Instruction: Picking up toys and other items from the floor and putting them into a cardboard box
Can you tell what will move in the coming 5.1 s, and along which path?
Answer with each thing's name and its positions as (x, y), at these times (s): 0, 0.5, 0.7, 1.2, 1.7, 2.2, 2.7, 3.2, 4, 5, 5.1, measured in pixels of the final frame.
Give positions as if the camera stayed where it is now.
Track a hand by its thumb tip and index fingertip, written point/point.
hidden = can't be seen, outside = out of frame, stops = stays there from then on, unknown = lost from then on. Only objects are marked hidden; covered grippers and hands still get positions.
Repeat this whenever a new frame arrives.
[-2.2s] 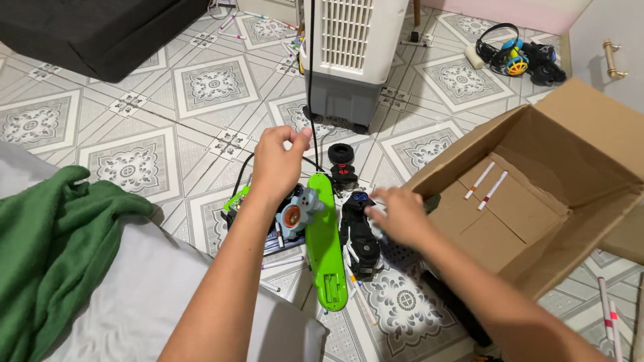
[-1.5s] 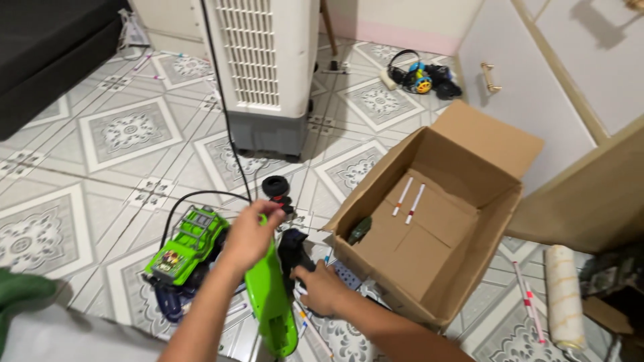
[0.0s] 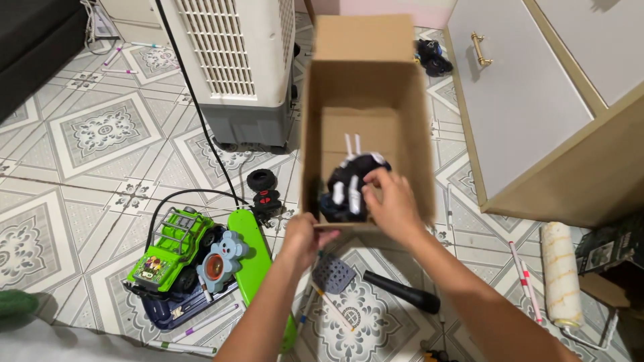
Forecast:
open cardboard box: (366, 136) (357, 162) (352, 163) (343, 171) (340, 188) (340, 201) (348, 192) (350, 185) (354, 184) stops
black and white toy motorcycle: (352, 188) (374, 218) stops
black tapered plastic tube: (402, 292) (402, 292) (394, 297) (372, 292) (375, 282) (337, 247) (301, 238) (344, 224) stops
small beige roller with black end: hidden (427, 235) (427, 235) (427, 235) (427, 235) (427, 235) (427, 235) (424, 242) (451, 215) (330, 217) (330, 226)
left hand: (317, 221)/(316, 218) (319, 220)/(326, 225) (305, 214)/(309, 221) (286, 220)/(296, 229) (282, 241)/(280, 250) (282, 252)/(275, 227) (282, 242)/(279, 218) (284, 233)/(281, 219) (292, 229)/(286, 217) (304, 235)/(294, 243) (307, 232)/(295, 242)
right hand: (366, 189)/(367, 182) (392, 304)/(398, 311) (397, 311)/(382, 318) (358, 301)/(362, 300) (351, 283)/(358, 269) (318, 235)/(320, 219) (302, 231)/(305, 235) (425, 206)/(435, 213) (439, 213)/(445, 206) (329, 220)/(333, 207) (335, 214)/(335, 205)

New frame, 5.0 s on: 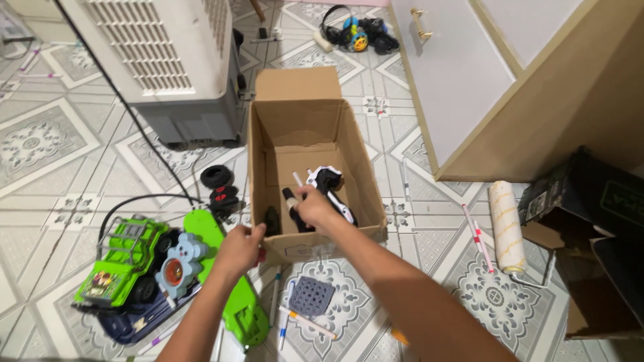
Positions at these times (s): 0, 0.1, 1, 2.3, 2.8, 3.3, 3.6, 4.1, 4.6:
open cardboard box: (312, 169) (313, 168) (329, 154) stops
white marker with teal band: (276, 297) (276, 297) (275, 309) (195, 235) (199, 224) (209, 203) (240, 193) (300, 179) (308, 195)
white marker with blue band: (285, 320) (285, 320) (285, 320) (284, 312) (280, 237) (220, 204) (245, 198) (303, 179) (313, 192)
white marker with orange band: (309, 324) (309, 324) (309, 324) (293, 315) (324, 266) (262, 216) (259, 176) (308, 170) (303, 195)
left hand: (265, 225)/(258, 236) (268, 223)/(259, 234) (284, 267)/(279, 267) (203, 228)/(220, 240) (217, 213)/(231, 226) (238, 209)/(228, 209) (258, 183)/(259, 192) (277, 210)/(253, 194) (224, 296)/(216, 284)
right hand: (293, 207)/(296, 194) (297, 200)/(297, 191) (331, 226)/(327, 217) (289, 322)/(287, 315) (300, 236)/(292, 241) (259, 185)/(250, 172) (250, 169)/(263, 145) (292, 157)/(292, 160) (306, 191)/(309, 187)

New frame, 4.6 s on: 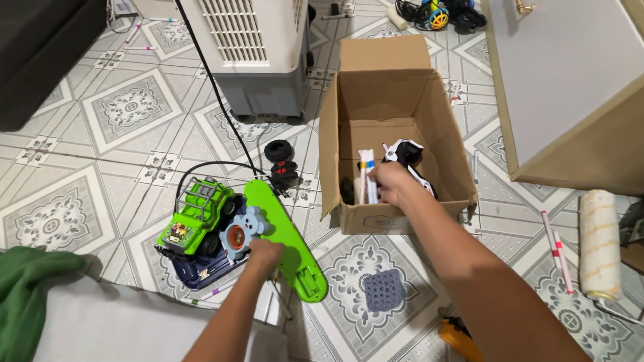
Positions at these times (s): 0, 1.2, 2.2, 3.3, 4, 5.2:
open cardboard box: (397, 141) (382, 154) (378, 157) (375, 154) (376, 175) (375, 183)
white marker with teal band: (368, 177) (340, 185) hidden hidden hidden hidden
long bright green plastic toy: (285, 241) (232, 206) (350, 169) (352, 203) stops
gray perforated plastic piece: (383, 291) (383, 291) (383, 291) (377, 292) (360, 199) (382, 204)
white marker with dark band: (462, 289) (462, 289) (462, 289) (462, 289) (462, 289) (459, 267)
left hand: (276, 262)/(269, 251) (234, 177)/(214, 194) (243, 182)/(234, 189) (346, 239)/(340, 233) (331, 271)/(322, 258) (384, 269)/(391, 261)
right hand: (366, 173)/(368, 170) (314, 216)/(330, 214) (343, 171)/(351, 169) (400, 315)/(385, 302) (376, 195)/(368, 176) (450, 272)/(455, 275)

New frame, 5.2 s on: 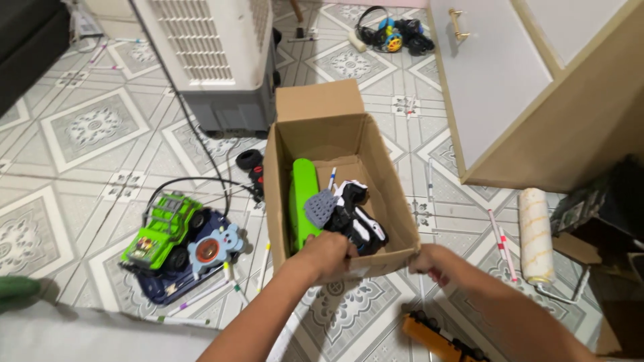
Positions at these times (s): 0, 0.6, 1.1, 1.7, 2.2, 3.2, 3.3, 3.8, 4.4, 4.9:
open cardboard box: (337, 189) (342, 189) (327, 189) (359, 191) (362, 193) (365, 201) stops
white marker with dark band: (423, 265) (449, 213) (399, 182) hidden hidden hidden hidden hidden hidden hidden
pair of pink and red markers: (502, 244) (502, 244) (502, 244) (502, 244) (491, 224) (385, 189) (376, 185) (349, 211) (321, 241) (321, 241)
left hand: (349, 269)/(356, 262) (347, 220)/(346, 212) (291, 215)/(266, 190) (295, 227)/(293, 193) (297, 226)/(296, 196) (350, 187)/(338, 180) (363, 206)/(350, 193) (325, 228)/(319, 199) (380, 239)/(367, 225) (423, 292)/(383, 298)
right hand: (416, 272)/(421, 274) (445, 223)/(438, 214) (374, 174)/(385, 148) (474, 202)/(477, 195) (483, 247)/(486, 244) (379, 161)/(372, 155) (366, 166)/(358, 162) (360, 195)/(359, 198) (410, 229)/(405, 232) outside/(443, 325)

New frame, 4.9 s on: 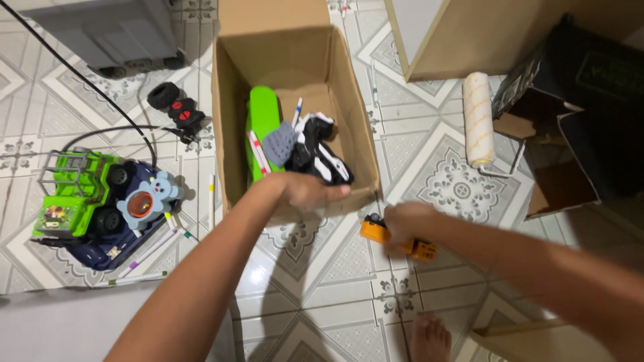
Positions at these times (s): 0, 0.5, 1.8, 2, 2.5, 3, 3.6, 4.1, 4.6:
open cardboard box: (294, 111) (294, 111) (288, 141) (286, 135) (288, 135) (278, 129) (254, 133) (265, 128) (273, 127)
orange toy truck: (399, 237) (441, 149) (246, 159) stops
white marker with gray band: (370, 85) (370, 85) hidden hidden (383, 50) (296, 50) (241, 129) (224, 125) hidden
left hand: (357, 192)/(325, 209) (333, 175)/(320, 196) (220, 161)/(204, 133) (222, 161)/(203, 132) (224, 162)/(207, 130) (205, 162)/(193, 148) (206, 155)/(202, 173) (224, 221)/(215, 204) (221, 211)/(220, 211)
right hand: (388, 257)/(393, 223) (412, 160)/(431, 130) (358, 74)/(358, 77) (358, 105)/(360, 98) (375, 78)/(386, 56) (286, 53)/(285, 72) (226, 135)/(246, 148) (203, 201)/(214, 181) (214, 191)/(223, 167)

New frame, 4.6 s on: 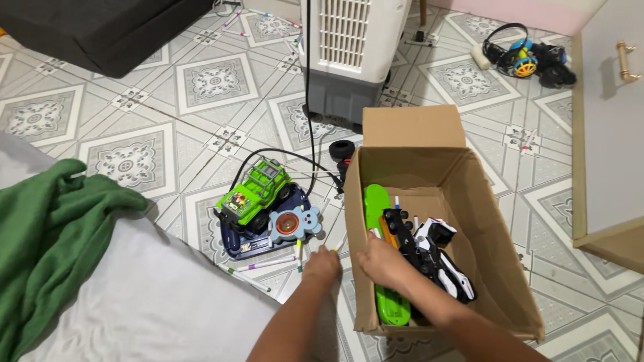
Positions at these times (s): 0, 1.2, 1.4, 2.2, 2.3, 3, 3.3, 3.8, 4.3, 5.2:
open cardboard box: (438, 229) (431, 228) (431, 228) (437, 229) (437, 226) (423, 209) (426, 208) (421, 219) (421, 219) (423, 213)
white marker with yellow band: (335, 248) (390, 202) (394, 203) hidden hidden hidden hidden hidden hidden hidden
light blue bear toy: (294, 223) (294, 223) (294, 223) (303, 218) (304, 221) (317, 235) (297, 191) (379, 181) (384, 221) (360, 212)
left hand: (334, 262)/(330, 260) (351, 196)/(339, 202) (321, 213)/(310, 213) (313, 226)/(287, 192) (311, 237)/(291, 196) (307, 252)/(304, 223) (317, 200)/(276, 199) (377, 176)/(356, 182) (389, 239)/(366, 235) (296, 250)/(293, 246)
right hand: (357, 252)/(368, 233) (399, 216)/(390, 217) (403, 217)/(394, 218) (354, 257)/(368, 212) (358, 254)/(367, 210) (370, 260)/(368, 216) (370, 257)/(369, 217) (384, 186)/(376, 185) (385, 224)/(396, 215) (363, 255)/(363, 229)

